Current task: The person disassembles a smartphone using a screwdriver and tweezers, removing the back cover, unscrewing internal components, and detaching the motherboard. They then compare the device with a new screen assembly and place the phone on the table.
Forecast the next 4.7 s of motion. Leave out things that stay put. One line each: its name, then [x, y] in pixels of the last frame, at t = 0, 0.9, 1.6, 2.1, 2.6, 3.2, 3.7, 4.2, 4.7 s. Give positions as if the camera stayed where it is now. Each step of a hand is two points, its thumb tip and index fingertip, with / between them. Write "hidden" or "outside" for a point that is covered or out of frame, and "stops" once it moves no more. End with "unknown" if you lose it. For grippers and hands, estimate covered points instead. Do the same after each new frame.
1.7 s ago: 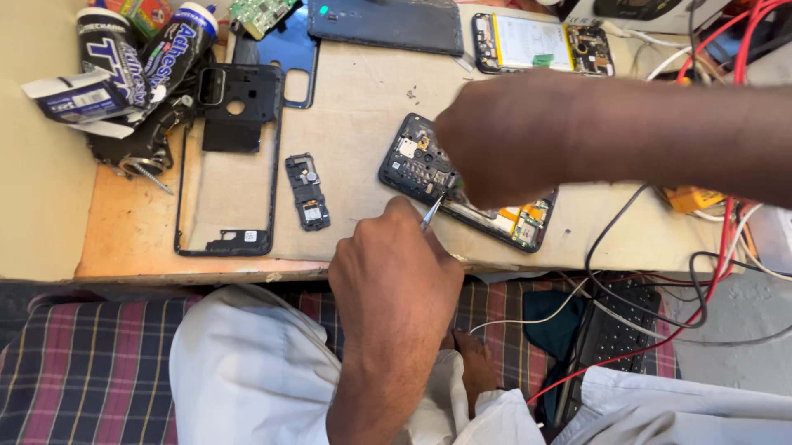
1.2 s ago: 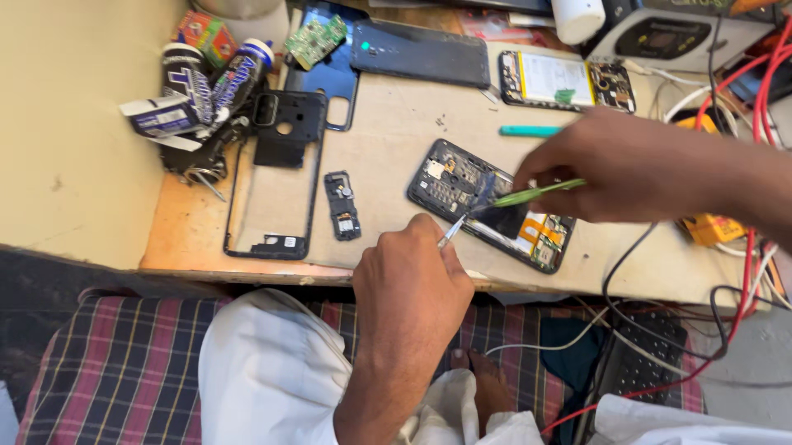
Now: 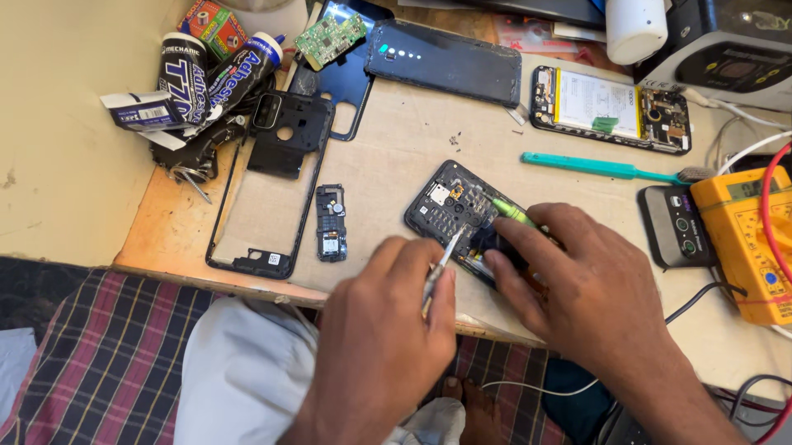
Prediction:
opened smartphone with orange flex cable: [489, 235] [489, 270] stops
black motherboard cover with graphite flap: [470, 222] [479, 240] [472, 243] [477, 244] [477, 244] [477, 244] [476, 236] stops
green screwdriver: [517, 218] [546, 257] [499, 189] [557, 241] [553, 224] [510, 182] [508, 214] [503, 215] [501, 192]
metal tweezers: [438, 272] [454, 274] [443, 301] [443, 301] [444, 299] [443, 302] [416, 305] [392, 178] [384, 197]
left hand: [447, 276]/[433, 259] [464, 297]/[441, 297] [460, 292]/[445, 283] [459, 297]/[441, 278] [460, 297]/[447, 283] [462, 299]/[446, 281] [432, 299]/[419, 282] [401, 207]/[385, 175] [457, 292]/[427, 214]
right hand: [493, 266]/[506, 223] [497, 289]/[530, 234] [513, 263]/[486, 207] [551, 253]/[533, 198] [548, 239]/[520, 222] [531, 239]/[501, 198] [552, 279]/[490, 220] [541, 269]/[495, 220] [529, 265]/[496, 218]

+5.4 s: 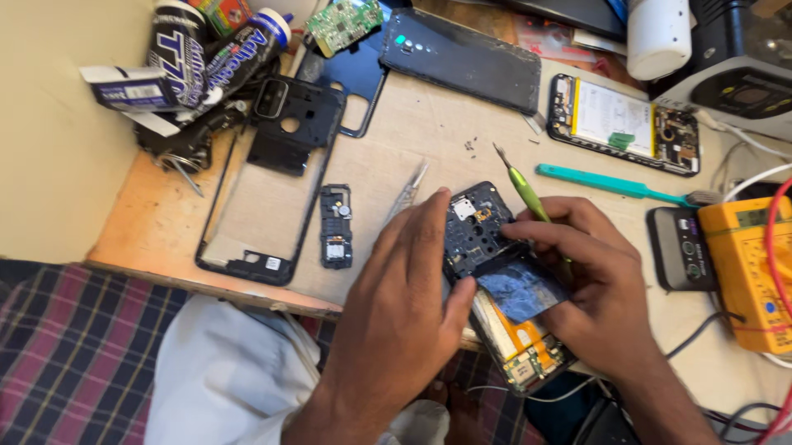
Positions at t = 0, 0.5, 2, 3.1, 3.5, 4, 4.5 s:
opened smartphone with orange flex cable: [502, 292] [499, 292] [507, 295] [507, 296] [515, 301] [529, 324] [529, 324]
black motherboard cover with graphite flap: [493, 251] [493, 249] [508, 231] [538, 252] [593, 253] [590, 303] [510, 251]
green screwdriver: [530, 200] [517, 212] [518, 178] [549, 196] [612, 195] [616, 222] [620, 195]
left hand: [475, 288]/[442, 191] [475, 286]/[431, 194] [467, 258]/[416, 179] [506, 321]/[421, 205] [505, 318]/[428, 206] [515, 294]/[534, 282] [464, 263]/[478, 261]
right hand: [528, 288]/[506, 230] [519, 280]/[502, 215] [535, 241]/[518, 193] [544, 267]/[546, 205] [611, 263]/[608, 212] [584, 305]/[607, 230] [610, 241]/[606, 209]

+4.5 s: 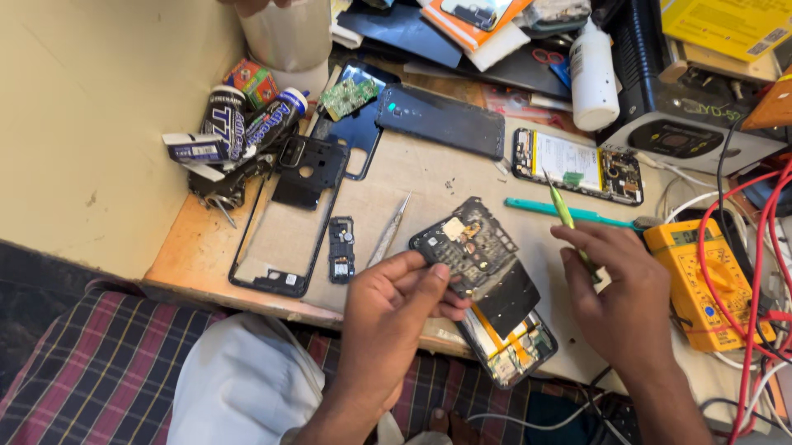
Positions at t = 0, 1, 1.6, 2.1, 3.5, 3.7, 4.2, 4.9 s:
black motherboard cover with graphite flap: [480, 262] [490, 260] [459, 218] [446, 157] [440, 172] [427, 169] [451, 170] [480, 159]
green screwdriver: [567, 218] hidden [550, 219] stops
left hand: [445, 273]/[458, 273] [454, 257]/[469, 256] [436, 204]/[440, 205] [430, 170]/[423, 177] [414, 198]/[412, 193] [404, 174]/[402, 167] [420, 153]/[435, 161] [456, 161]/[460, 148]
right hand: [567, 257]/[560, 230] [508, 200]/[496, 208] [483, 164]/[477, 169] [475, 129]/[466, 119] [465, 179]/[463, 158] [465, 178]/[466, 145] [485, 155]/[473, 150] [502, 154]/[497, 144]

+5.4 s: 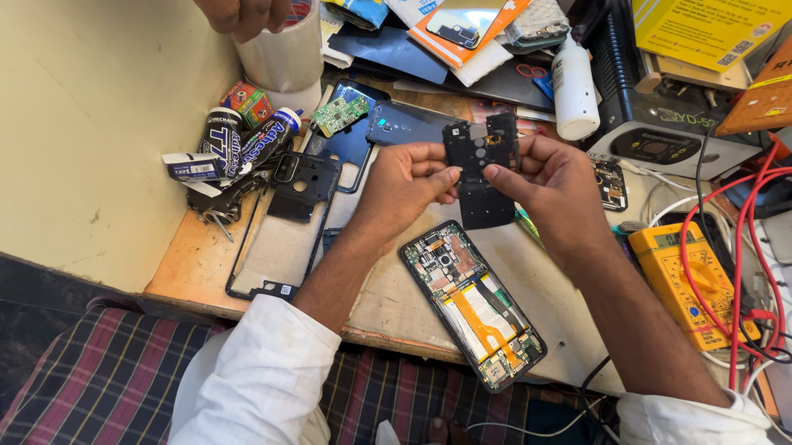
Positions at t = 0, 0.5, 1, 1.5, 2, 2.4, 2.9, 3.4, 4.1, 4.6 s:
black motherboard cover with graphite flap: [483, 168] [489, 174] [493, 175] [494, 177] [461, 191] [463, 199] [482, 200] [487, 199] [487, 213] [488, 218]
left hand: [458, 172]/[462, 157] [462, 175]/[468, 168] [466, 174]/[469, 172] [464, 182]/[470, 174] [414, 139]/[457, 159] [457, 181]/[456, 159] [481, 194]/[487, 171] [487, 197]/[497, 173] [485, 206]/[494, 180] [487, 214]/[492, 183]
right hand: [491, 174]/[488, 160] [495, 177]/[494, 159] [499, 174]/[501, 158] [500, 173]/[499, 159] [493, 207]/[494, 191] [500, 211]/[490, 197] [510, 186]/[509, 176] [515, 194]/[517, 181] [511, 201]/[511, 191] [511, 200]/[509, 197]

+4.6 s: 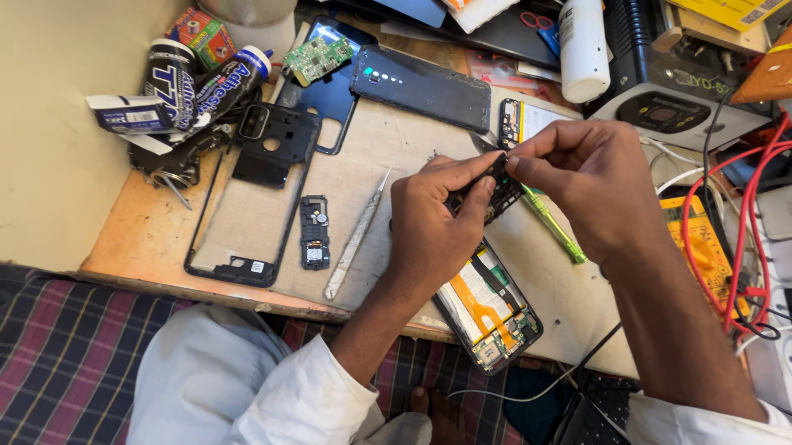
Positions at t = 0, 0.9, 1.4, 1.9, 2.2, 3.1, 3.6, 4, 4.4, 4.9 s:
opened smartphone with orange flex cable: [474, 289] [474, 289] [474, 289] [474, 289] [474, 289] [474, 289] [474, 289] [474, 289] [474, 289] [466, 263]
black motherboard cover with graphite flap: [489, 188] [436, 170] [480, 150] [476, 173] [473, 168] [467, 146] [475, 98] [471, 126] stops
left hand: [488, 183]/[497, 147] [441, 126]/[444, 127] [453, 124]/[463, 121] [455, 133]/[468, 127] [440, 133]/[461, 122] [445, 120]/[453, 128] [434, 162]/[432, 160] [426, 159]/[430, 154] [431, 148]/[436, 142] [385, 225]/[380, 203]
right hand: [514, 168]/[513, 164] [504, 218]/[485, 205] [517, 191]/[537, 151] [451, 212]/[475, 123] [452, 205]/[462, 120] [475, 182]/[464, 113] [477, 133]/[476, 83] [515, 171]/[505, 101] [531, 228]/[486, 205] [462, 321]/[483, 230]

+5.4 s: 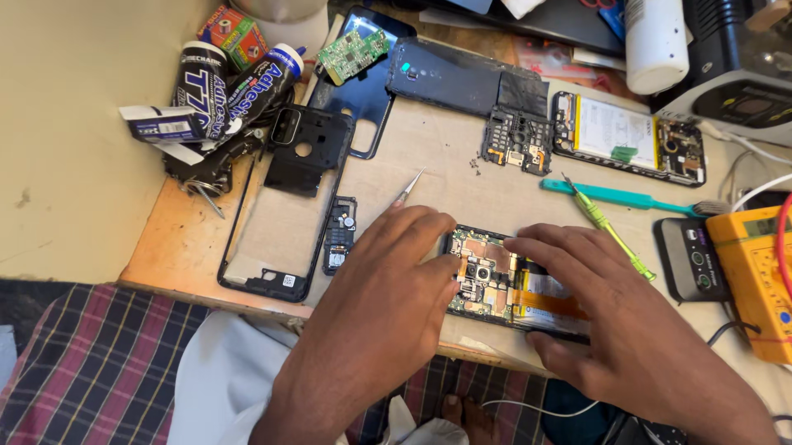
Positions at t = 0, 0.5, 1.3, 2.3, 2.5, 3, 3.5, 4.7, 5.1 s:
opened smartphone with orange flex cable: [514, 279] [513, 278] [534, 287] [532, 286] [532, 288] [528, 251] [574, 256] [513, 257] [514, 255]
left hand: [451, 293]/[451, 267] [463, 311]/[467, 243] [407, 330]/[420, 323] [464, 335]/[479, 209] [465, 331]/[480, 211] [493, 270]/[465, 152] [555, 306]/[522, 220] [457, 231]/[471, 179] [455, 237]/[477, 180]
right hand: [537, 345]/[517, 243] [538, 345]/[525, 237] [656, 240]/[566, 230] [560, 346]/[584, 216] [559, 354]/[589, 214] [544, 333]/[611, 215] [646, 321]/[586, 245] [456, 333]/[486, 245] [463, 307]/[479, 232]

